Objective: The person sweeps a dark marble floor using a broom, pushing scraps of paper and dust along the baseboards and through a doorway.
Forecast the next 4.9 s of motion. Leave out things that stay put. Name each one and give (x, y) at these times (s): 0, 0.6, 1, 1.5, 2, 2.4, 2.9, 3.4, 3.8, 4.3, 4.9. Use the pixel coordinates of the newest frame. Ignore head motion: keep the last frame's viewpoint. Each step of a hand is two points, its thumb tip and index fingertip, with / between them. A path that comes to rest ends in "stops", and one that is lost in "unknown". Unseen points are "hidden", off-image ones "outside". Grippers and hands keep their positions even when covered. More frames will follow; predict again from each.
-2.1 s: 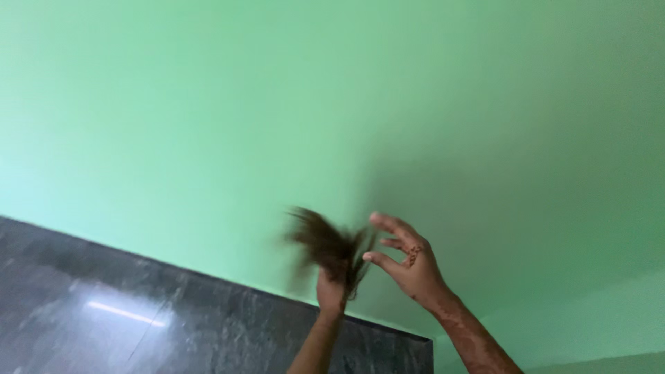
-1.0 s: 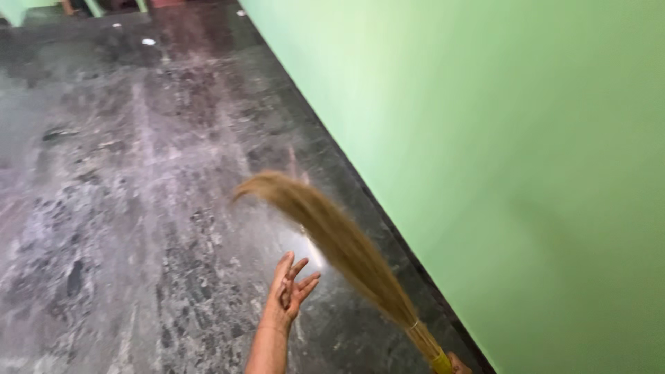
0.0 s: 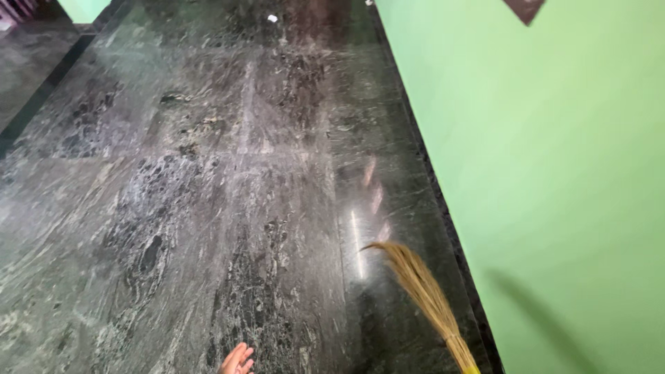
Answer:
grass broom with yellow handle: (469, 358) (460, 332) (421, 304) (424, 169) (422, 102) (421, 86) (417, 74) (436, 58) (451, 50) (472, 25) outside
left hand: (245, 329)/(243, 332) (276, 324)/(272, 324) (261, 285)/(262, 283) (277, 188)/(280, 189) (306, 120)/(313, 121) (307, 85)/(311, 87) (309, 76)/(313, 79) (331, 58)/(334, 61) (340, 63)/(340, 65) (362, 50)/(362, 53) (386, 12)/(386, 16)

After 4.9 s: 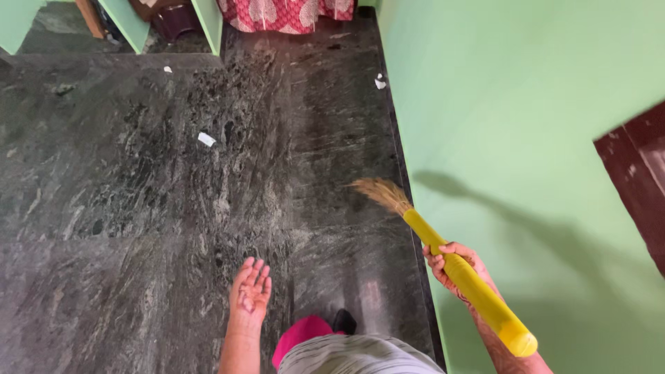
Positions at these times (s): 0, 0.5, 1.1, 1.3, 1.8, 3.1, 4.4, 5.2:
grass broom with yellow handle: (420, 225) (402, 144) (380, 99) (380, 87) (387, 51) (349, 4) outside (318, 5)
left hand: (246, 276)/(249, 264) (252, 188)/(255, 183) (250, 143)/(254, 143) (255, 132)/(257, 132) (280, 96)/(282, 95) (249, 29)/(251, 35) (281, 22)/(281, 28) (284, 23)/(282, 29)
right hand: (445, 250)/(428, 249) (421, 155)/(406, 159) (397, 109)/(386, 106) (395, 92)/(387, 93) (400, 60)/(391, 66) (361, 21)/(360, 26) (368, 16)/(366, 14) (370, 19)/(358, 14)

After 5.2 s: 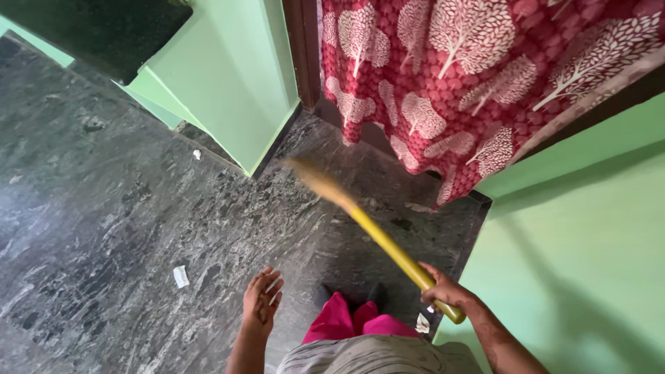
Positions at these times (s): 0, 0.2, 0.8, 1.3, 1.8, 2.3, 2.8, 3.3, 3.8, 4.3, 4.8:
grass broom with yellow handle: (364, 220) (400, 213) (331, 260) (396, 227) (318, 254) (369, 214) (291, 239) (349, 164) (295, 212) (332, 150) (281, 222)
left hand: (265, 277)/(269, 269) (264, 279)/(267, 272) (264, 279)/(267, 271) (258, 283)/(262, 275) (247, 282)/(250, 276) (235, 284)/(239, 278) (242, 283)/(243, 277) (247, 299)/(245, 294) (242, 286)/(239, 281) (241, 296)/(238, 290) (236, 314)/(233, 309)
right hand: (424, 299)/(419, 262) (427, 288)/(425, 255) (422, 305)/(392, 277) (427, 286)/(420, 261) (406, 285)/(377, 263) (406, 257)/(395, 238) (381, 246)/(350, 230) (388, 196)/(376, 184) (370, 213)/(345, 199) (362, 179)/(354, 171) (344, 224)/(321, 212)

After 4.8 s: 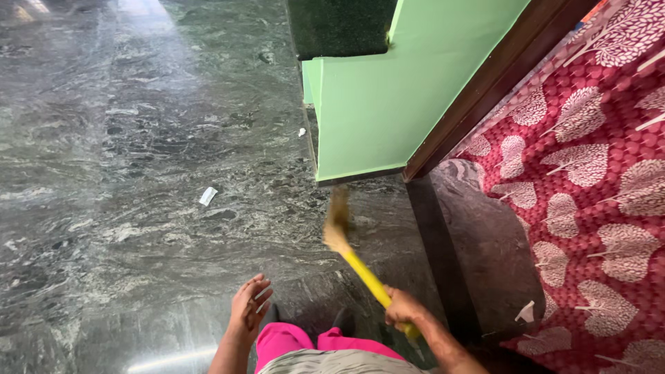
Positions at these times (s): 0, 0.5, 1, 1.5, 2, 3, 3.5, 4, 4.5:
grass broom with yellow handle: (351, 258) (423, 240) (364, 254) (434, 251) (373, 281) outside (423, 338) outside (428, 348)
curved white paper offcut: (526, 312) (526, 312) (526, 312) (526, 312) (526, 312) (526, 312) (526, 312) (526, 312) (451, 324)
left hand: (256, 284)/(260, 277) (265, 281)/(269, 275) (254, 291)/(258, 285) (262, 292)/(266, 286) (274, 290)/(278, 283) (320, 315)/(322, 305) (352, 319)/(354, 309) (339, 321)/(341, 311) (327, 325)/(329, 314)
right hand: (390, 319)/(386, 285) (440, 306)/(441, 285) (408, 310)/(398, 281) (448, 330)/(448, 305) (429, 365)/(417, 329) outside outside outside outside

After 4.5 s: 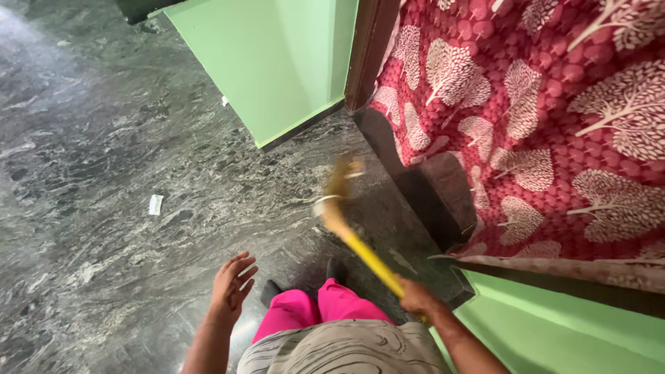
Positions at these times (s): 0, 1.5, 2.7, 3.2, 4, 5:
grass broom with yellow handle: (355, 243) (265, 236) (281, 232) (355, 229) (273, 207) (241, 231)
curved white paper offcut: (324, 204) (83, 366) stops
left hand: (241, 262)/(245, 253) (215, 286)/(220, 277) (194, 294)/(199, 285) (194, 293)/(199, 284) (188, 311)/(192, 303) (194, 342)/(194, 335)
right hand: (406, 300)/(395, 275) (367, 272)/(341, 250) (370, 277)/(350, 249) (380, 268)/(371, 255) (349, 253)/(333, 227) (330, 255)/(308, 232)

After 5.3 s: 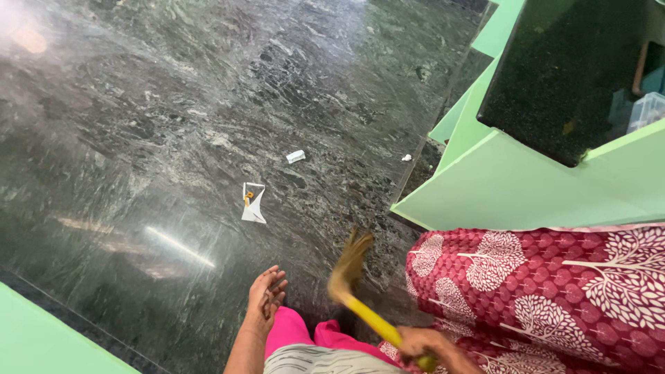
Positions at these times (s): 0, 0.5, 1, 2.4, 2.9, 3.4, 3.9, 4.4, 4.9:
grass broom with yellow handle: (355, 305) (347, 225) (373, 255) (295, 190) (414, 176) (334, 173) (390, 147) (361, 187) (324, 144)
rectangular white paper scrap: (296, 157) (296, 157) (296, 157) (248, 128) (175, 85) stops
small crumpled white paper bit: (406, 158) (406, 158) (406, 158) (406, 158) (387, 152) (370, 147) (362, 141) (355, 148) (228, 92)
left hand: (272, 274)/(275, 268) (273, 281)/(276, 275) (236, 258)/(240, 253) (219, 233)/(223, 229) (243, 219)/(247, 216) (243, 216)/(246, 215) (241, 189)/(245, 189) (234, 166)/(240, 169) (228, 146)/(236, 149)
right hand: (399, 350)/(391, 327) (416, 315)/(412, 277) (381, 304)/(385, 291) (347, 244)/(347, 222) (422, 225)/(433, 206) (381, 214)/(377, 197) (409, 206)/(415, 194) (366, 233)/(372, 230) (350, 220)/(361, 205)

